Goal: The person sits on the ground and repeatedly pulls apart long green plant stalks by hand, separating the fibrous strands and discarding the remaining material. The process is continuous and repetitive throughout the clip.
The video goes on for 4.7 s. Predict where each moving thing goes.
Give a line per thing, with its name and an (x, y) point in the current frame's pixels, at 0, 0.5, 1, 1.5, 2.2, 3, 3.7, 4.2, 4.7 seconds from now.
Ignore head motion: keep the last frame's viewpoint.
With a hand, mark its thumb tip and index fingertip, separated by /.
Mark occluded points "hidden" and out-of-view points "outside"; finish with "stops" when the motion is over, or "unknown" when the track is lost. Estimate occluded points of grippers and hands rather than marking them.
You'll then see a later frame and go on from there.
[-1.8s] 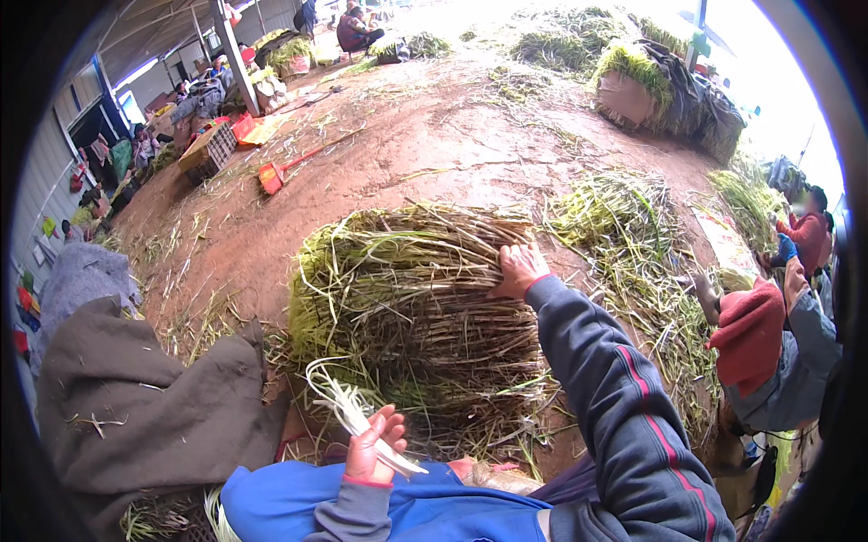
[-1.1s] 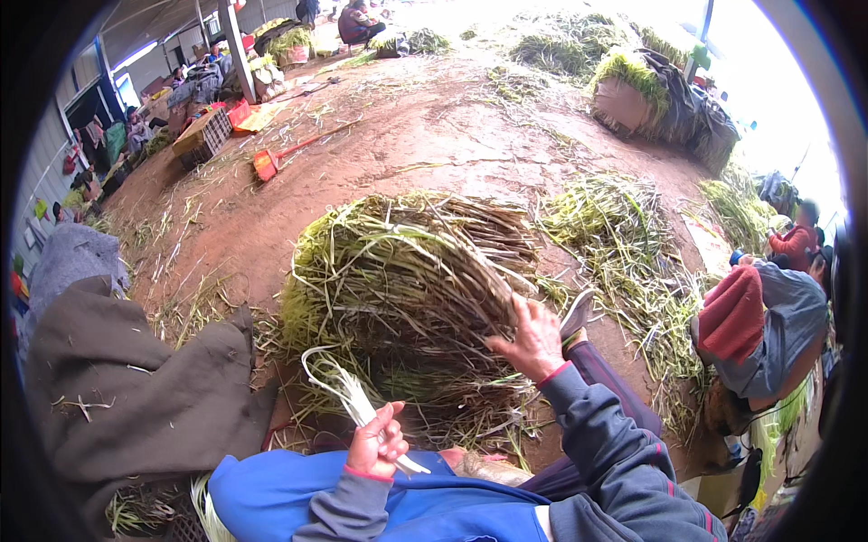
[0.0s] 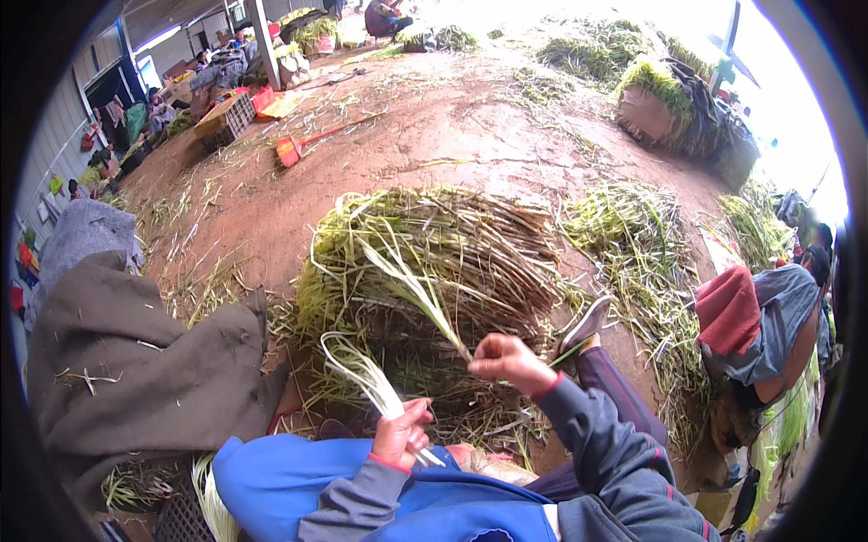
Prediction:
bunch of peeled white stalks: (387, 400) (396, 410) (369, 408) (384, 408) (399, 402) (405, 432) (232, 410) (374, 406) (395, 415)
long pale green stalk: (434, 312) (417, 402) (407, 410) (419, 401) (597, 308) (480, 347) hidden hidden hidden
long pale green stalk: hidden hidden hidden hidden hidden hidden hidden (448, 291) (427, 404)
left hand: (421, 403)/(427, 401) (429, 415)/(435, 415) (403, 405)/(404, 405) (419, 407)/(421, 404) (404, 435)/(398, 433) (426, 460)/(432, 465) (219, 460)/(238, 459) (395, 399)/(405, 393) (427, 420)/(431, 417)
right hand: (472, 367)/(480, 361) (449, 435)/(450, 429) (494, 407)/(502, 409) (457, 394)/(459, 381) (641, 228)/(626, 229) (479, 336)/(477, 341) (517, 333)/(527, 333) (477, 314)/(479, 313) (446, 464)/(457, 455)

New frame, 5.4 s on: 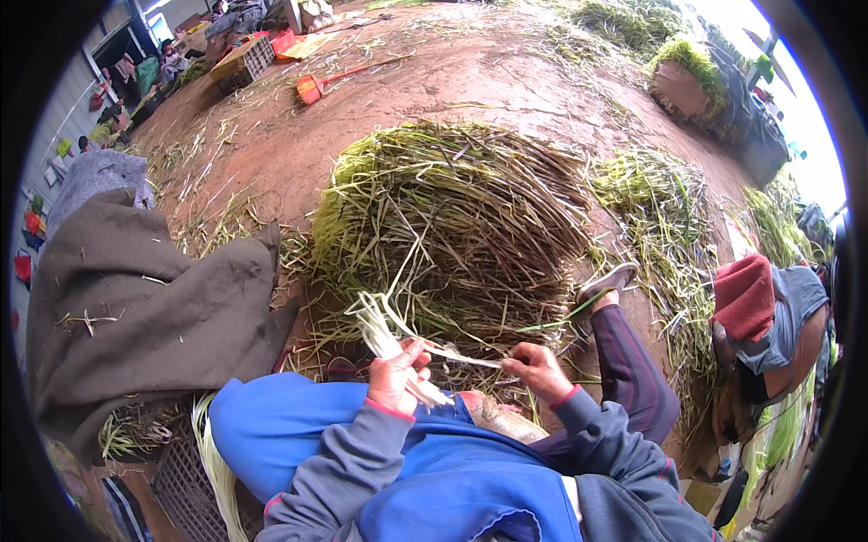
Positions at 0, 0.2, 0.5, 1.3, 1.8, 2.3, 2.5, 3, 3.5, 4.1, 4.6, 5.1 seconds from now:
bunch of peeled white stalks: (384, 344) (367, 335) (384, 335) (402, 338) (402, 335) (401, 333) (407, 332) (399, 324) (428, 345) (370, 322) (395, 334) (365, 344)
long pale green stalk: (437, 351) (439, 343) (432, 347) (450, 330) (449, 323) (473, 299) (529, 240) (555, 256) (454, 299) hidden hidden hidden
left hand: (416, 342)/(417, 341) (399, 330)/(400, 330) (431, 343)/(427, 345) (445, 349)/(436, 348) (443, 338)/(432, 336) (442, 349)/(432, 344) (430, 363)/(426, 361) (422, 348)/(421, 341) (452, 351)/(467, 354) (373, 310)/(384, 308) (415, 330)/(427, 330) (385, 330)/(398, 333)
right hand: (509, 362)/(514, 362) (569, 350)/(570, 350) (511, 336)/(515, 324) (448, 327)/(449, 330) (452, 322)/(450, 322) (478, 285)/(473, 287) (552, 224)/(538, 223) (549, 180)/(541, 184) (447, 253)/(444, 259) (502, 419)/(496, 429) (447, 368)/(432, 361) (473, 287)/(475, 284)

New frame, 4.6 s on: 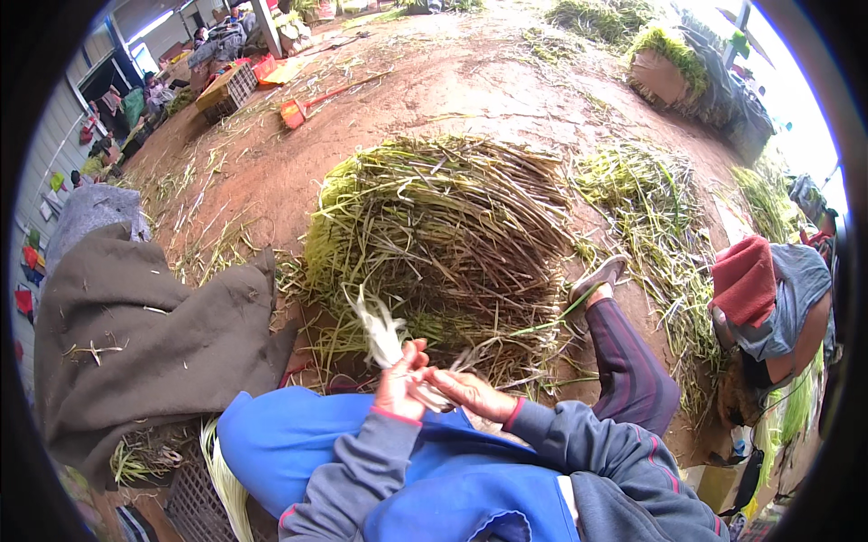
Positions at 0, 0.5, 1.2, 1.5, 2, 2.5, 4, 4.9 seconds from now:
bunch of peeled white stalks: (387, 347) (359, 359) (393, 357) (392, 362) (384, 357) (383, 358) (362, 353) (393, 349)
long pale green stalk: hidden hidden (434, 329) (432, 347) (436, 355) hidden hidden hidden
long pale green stalk: hidden hidden hidden hidden hidden hidden (417, 352) (451, 304)
left hand: (406, 342)/(418, 341) (378, 345)/(391, 346) (422, 359)/(429, 356) (422, 366)/(427, 362) (409, 359)/(419, 361) (409, 358)/(418, 359) (393, 344)/(394, 344) (429, 356)/(429, 358)
right hand: (439, 376)/(426, 370) (463, 296)/(465, 292) (458, 373)/(461, 374) (466, 397)/(465, 394) (494, 404)/(498, 401) (470, 300)/(469, 296) (533, 353)/(534, 350) (458, 289)/(451, 291)

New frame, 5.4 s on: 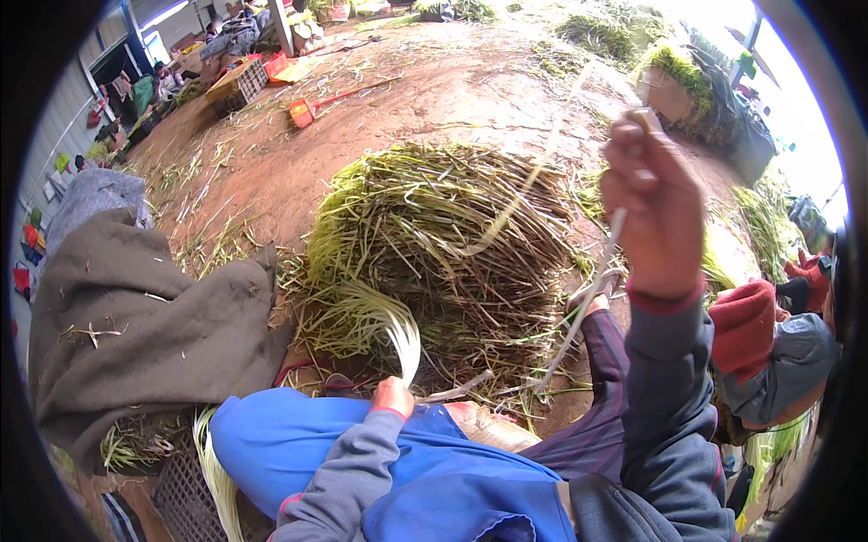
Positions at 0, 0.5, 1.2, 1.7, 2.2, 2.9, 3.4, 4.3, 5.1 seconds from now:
bunch of peeled white stalks: (407, 352) (422, 374) (423, 375) (432, 373) (410, 350) (350, 339) (377, 351) (380, 347) (396, 364)
long pale green stalk: (617, 224) (453, 306) (460, 338) (459, 342) (425, 329) (394, 347) (436, 319) hidden hidden
long pale green stalk: hidden hidden hidden hidden hidden hidden hidden (425, 316) (431, 342)
left hand: (409, 391)/(404, 389) (448, 391)/(462, 393) (451, 388)/(459, 389) (453, 386)/(467, 388) (436, 355)/(442, 356) (365, 327)/(376, 326) (397, 340)/(413, 337) (408, 347)/(413, 345) (431, 375)/(434, 372)
right hand: (637, 140)/(620, 134) (455, 298)/(452, 301) (461, 343)/(461, 353) (464, 346)/(460, 353) (451, 366)/(458, 365) (571, 392)/(577, 381) (475, 364)/(465, 374) (449, 362)/(457, 359) (437, 359)/(435, 363)

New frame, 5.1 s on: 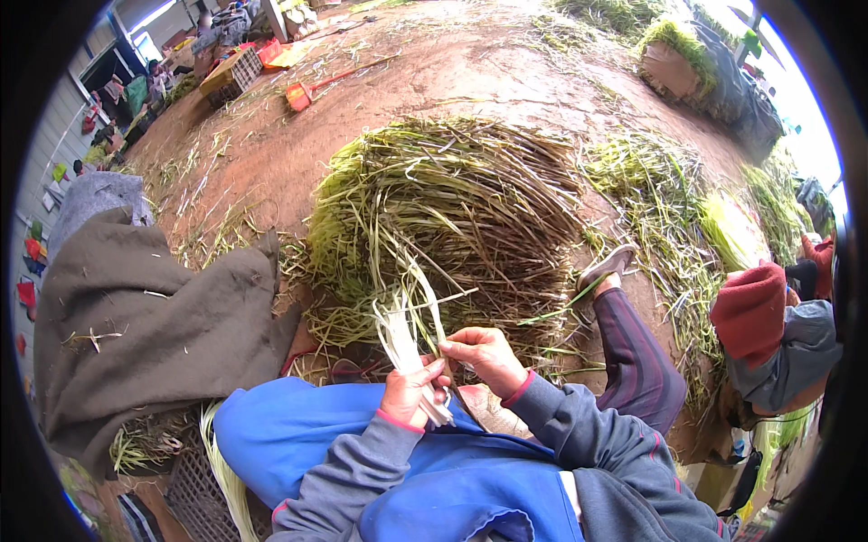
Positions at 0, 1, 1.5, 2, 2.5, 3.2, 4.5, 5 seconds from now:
bunch of peeled white stalks: (403, 350) (376, 327) (403, 333) (412, 328) (424, 345) (381, 337) (407, 351) (368, 333)
long pale green stalk: (438, 325) (418, 332) (435, 324) (543, 270) (442, 270) hidden hidden hidden
long pale green stalk: hidden hidden hidden hidden hidden (430, 292) (442, 348) (422, 340)
left hand: (439, 360)/(443, 357) (410, 325)/(418, 327) (438, 343)/(444, 345) (429, 360)/(424, 360) (457, 363)/(462, 358) (408, 330)/(416, 329) (439, 355)/(442, 356) (393, 326)/(401, 328)
right hand: (446, 343)/(443, 347) (511, 363)/(518, 362) (468, 278)/(468, 277) (585, 170)/(559, 182) (433, 263)/(431, 273) (458, 342)/(468, 340) (459, 345)/(459, 348) (562, 381)/(574, 375)

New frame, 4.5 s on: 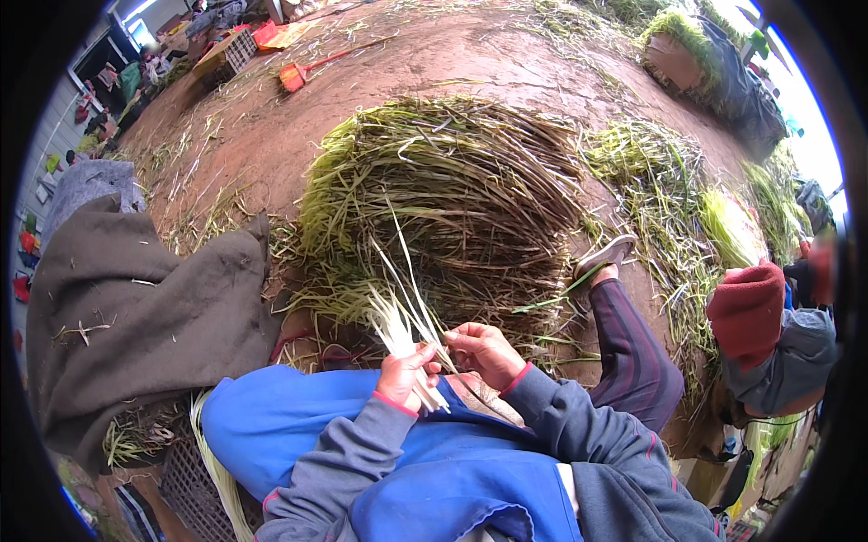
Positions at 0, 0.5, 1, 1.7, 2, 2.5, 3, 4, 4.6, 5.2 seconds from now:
bunch of peeled white stalks: (397, 339) (357, 320) (374, 323) (397, 326) (389, 325) (368, 327) (394, 335) (395, 330) (366, 316) (313, 313)
long pale green stalk: (434, 336) (413, 328) (436, 298) (451, 219) (405, 248) hidden hidden hidden hidden hidden
long pale green stalk: hidden hidden hidden hidden hidden hidden (420, 320) (424, 322) (418, 332) (380, 317)
left hand: (431, 344)/(434, 345) (383, 313)/(391, 315) (409, 323)/(410, 320) (425, 335)/(431, 334) (409, 322)/(433, 335) (393, 319)/(408, 317) (429, 336)/(434, 336) (429, 337)/(433, 336) (399, 318)/(403, 320) (323, 296)/(328, 298)
right hand: (451, 334)/(451, 337) (556, 371)/(568, 365) (435, 313)/(428, 318) (447, 210)/(442, 232) (411, 255)/(411, 270) (481, 215)/(479, 210) (463, 391)/(470, 379) (434, 323)/(433, 327) (481, 360)/(490, 360) (586, 358)/(587, 353)

